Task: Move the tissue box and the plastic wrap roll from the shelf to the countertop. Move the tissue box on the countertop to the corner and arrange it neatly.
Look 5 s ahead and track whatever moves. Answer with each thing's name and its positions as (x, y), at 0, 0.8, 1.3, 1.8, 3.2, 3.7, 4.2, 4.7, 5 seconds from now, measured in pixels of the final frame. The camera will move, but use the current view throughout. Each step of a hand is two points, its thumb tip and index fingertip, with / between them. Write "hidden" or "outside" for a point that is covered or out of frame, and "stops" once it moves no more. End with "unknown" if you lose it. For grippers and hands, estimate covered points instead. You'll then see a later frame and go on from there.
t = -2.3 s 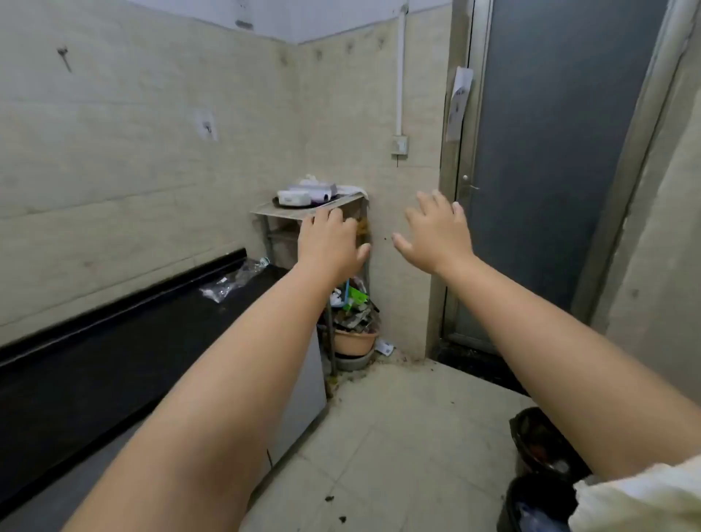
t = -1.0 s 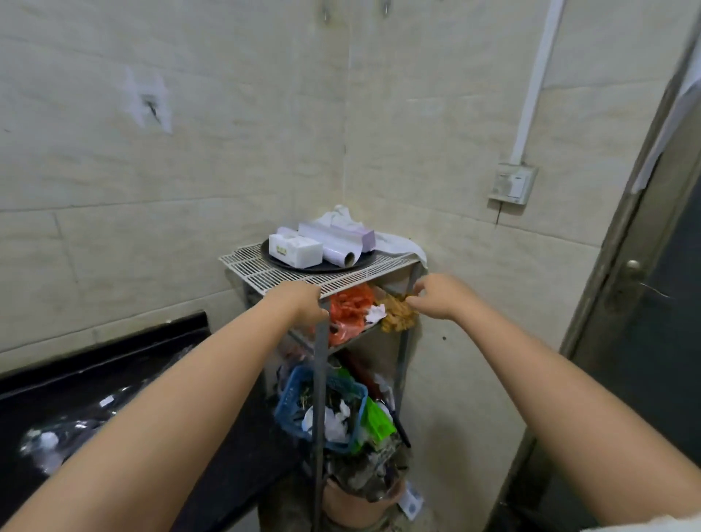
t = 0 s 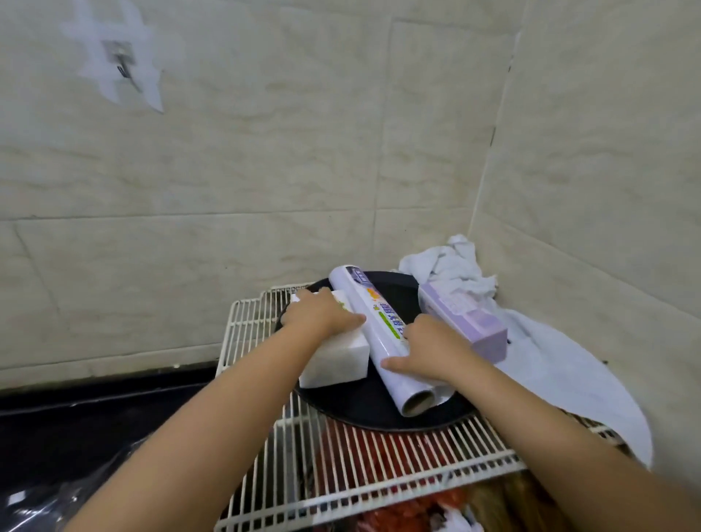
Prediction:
full white tissue pack: (332, 346) (311, 336) (301, 336) (96, 398) outside outside outside stops
thick plastic wrap roll: (380, 338) (387, 327) (388, 318) (239, 319) outside outside stops
printed paper sleeve: (380, 335) (385, 323) (389, 316) (239, 319) outside outside outside stops
left hand: (364, 317)/(321, 296) (333, 333)/(308, 292) (320, 328)/(298, 287) (113, 380)/(58, 341) outside outside outside outside/(208, 464) (462, 522)/(438, 451)
right hand: (378, 359)/(407, 352) (359, 360)/(397, 319) (397, 354)/(412, 321) (234, 351)/(260, 321) outside outside outside outside outside/(565, 496)

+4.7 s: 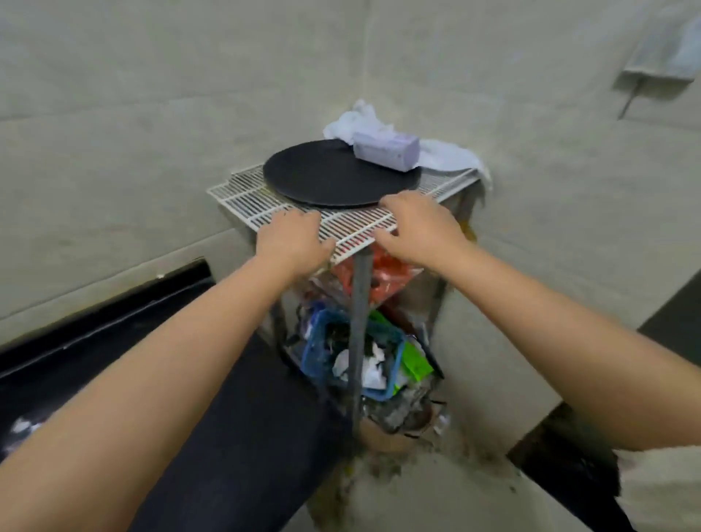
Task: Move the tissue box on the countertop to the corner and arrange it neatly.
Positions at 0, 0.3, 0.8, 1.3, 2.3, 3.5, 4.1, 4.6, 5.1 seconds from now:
purple and white carton: (386, 149) (386, 149) (386, 149) (383, 146) outside outside outside outside hidden
left hand: (331, 239)/(308, 223) (440, 181)/(418, 171) (396, 139)/(377, 138) (349, 175)/(325, 175) outside outside outside outside unknown
right hand: (372, 228)/(382, 206) (471, 169)/(471, 151) (437, 131)/(436, 120) (388, 154)/(386, 132) outside outside outside outside unknown

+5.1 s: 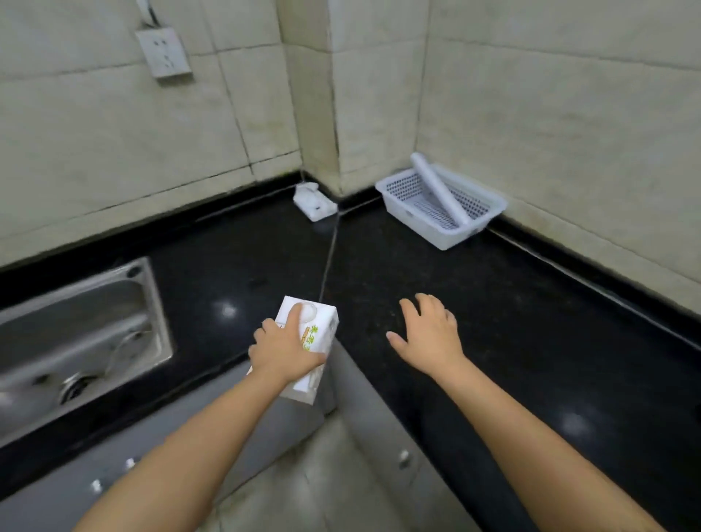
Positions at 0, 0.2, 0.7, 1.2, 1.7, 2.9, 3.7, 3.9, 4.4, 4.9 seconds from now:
full white tissue pack: (303, 347) (214, 329) (203, 248) (231, 227) (234, 219) (318, 201) stops
opened crumpled tissue pack: (314, 202) (314, 202) (314, 202) (312, 203) (285, 217) (275, 210) (295, 224) (297, 225) (300, 217) (300, 217)
left hand: (323, 353)/(298, 304) (228, 331)/(204, 290) (213, 244)/(189, 214) (239, 221)/(217, 201) (241, 215)/(221, 197) (317, 187)/(296, 191) (249, 216)/(241, 209) (249, 217)/(242, 211) (315, 234)/(322, 223) (567, 402)/(584, 365)
right hand: (387, 330)/(402, 297) (289, 294)/(306, 266) (290, 211)/(307, 204) (308, 202)/(320, 197) (287, 212)/(289, 219) (347, 207)/(344, 205) (296, 213)/(299, 215) (289, 216)/(297, 212) (341, 231)/(359, 217) (641, 477)/outside

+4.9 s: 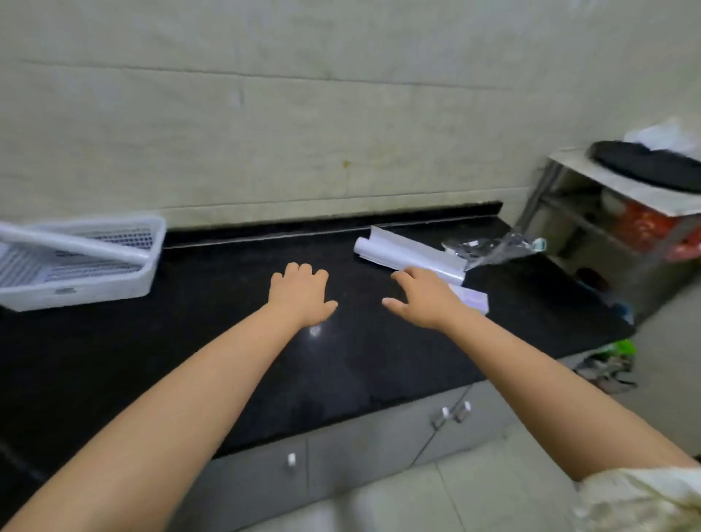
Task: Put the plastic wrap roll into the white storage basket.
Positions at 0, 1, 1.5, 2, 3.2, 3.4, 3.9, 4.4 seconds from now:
thick plastic wrap roll: (410, 257) (410, 257) (398, 258) (401, 253) (201, 374) (168, 371) stops
printed paper sleeve: (414, 253) (414, 253) (400, 254) (404, 249) (193, 372) (158, 367) (135, 361) (139, 365)
left hand: (335, 300)/(320, 276) (389, 273)/(381, 265) (370, 286)/(362, 276) (373, 290)/(361, 281) (89, 462)/(69, 442) (65, 437)/(47, 418) (32, 421)/(47, 399) (39, 420)/(47, 402)
right hand: (382, 297)/(392, 273) (431, 259)/(432, 245) (400, 272)/(396, 249) (402, 266)/(400, 244) (184, 393)/(164, 362) (154, 386)/(130, 360) (172, 370)/(158, 357) (151, 386)/(147, 359)

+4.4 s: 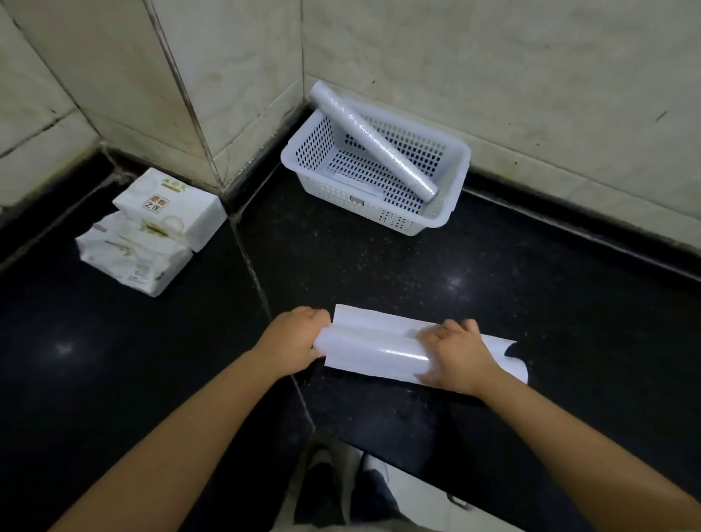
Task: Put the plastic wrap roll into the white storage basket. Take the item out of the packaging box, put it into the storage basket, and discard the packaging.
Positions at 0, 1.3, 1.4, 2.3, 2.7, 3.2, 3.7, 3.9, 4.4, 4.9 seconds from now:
thick plastic wrap roll: (418, 354) (441, 59) (429, 45) (381, 137) (381, 128) (390, 136) stops
printed paper sleeve: (416, 347) hidden hidden hidden (387, 321) stops
left hand: (321, 345)/(326, 324) (350, 147)/(361, 130) (335, 161)/(346, 144) (338, 175)/(356, 149) (362, 177)/(375, 157) (380, 308)/(385, 289) (570, 401)/(562, 373) outside outside outside
right hand: (412, 369)/(411, 328) (432, 86)/(440, 78) (420, 77)/(428, 62) (385, 147)/(390, 124) (411, 169)/(410, 162) (485, 308)/(477, 296) (691, 460)/(681, 431) outside outside outside

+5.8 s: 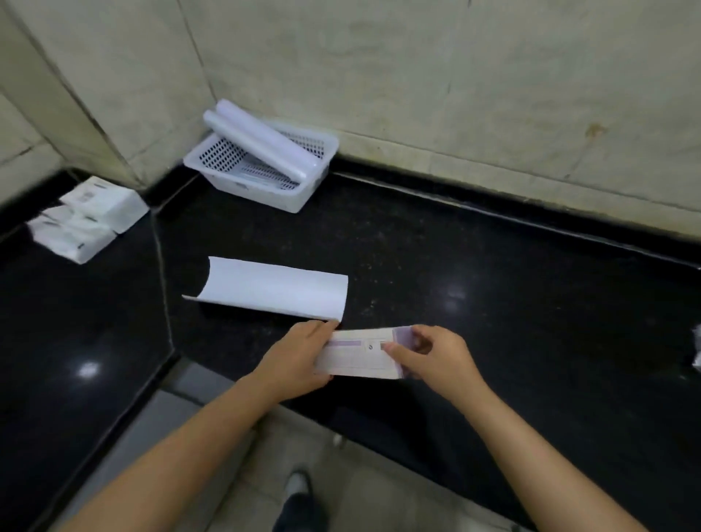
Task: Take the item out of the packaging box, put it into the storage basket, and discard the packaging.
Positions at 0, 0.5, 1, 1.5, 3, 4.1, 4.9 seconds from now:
purple and white carton: (364, 352) (270, 321) (258, 319) (249, 325) (248, 335) (256, 324) hidden
bundle of blue-striped zip bags: hidden hidden (297, 320) (291, 328) (278, 341) (273, 251) (270, 167)
left hand: (333, 369)/(338, 313) (247, 350)/(258, 316) (250, 349)/(263, 315) (245, 354)/(261, 319) (238, 358)/(255, 325) (258, 270)/(282, 226) (251, 168)/(256, 164)
right hand: (382, 348)/(400, 349) (336, 327)/(355, 311) (290, 359)/(281, 346) (293, 311)/(294, 290) (282, 334)/(287, 340) (294, 256)/(292, 268) (293, 162)/(294, 166)

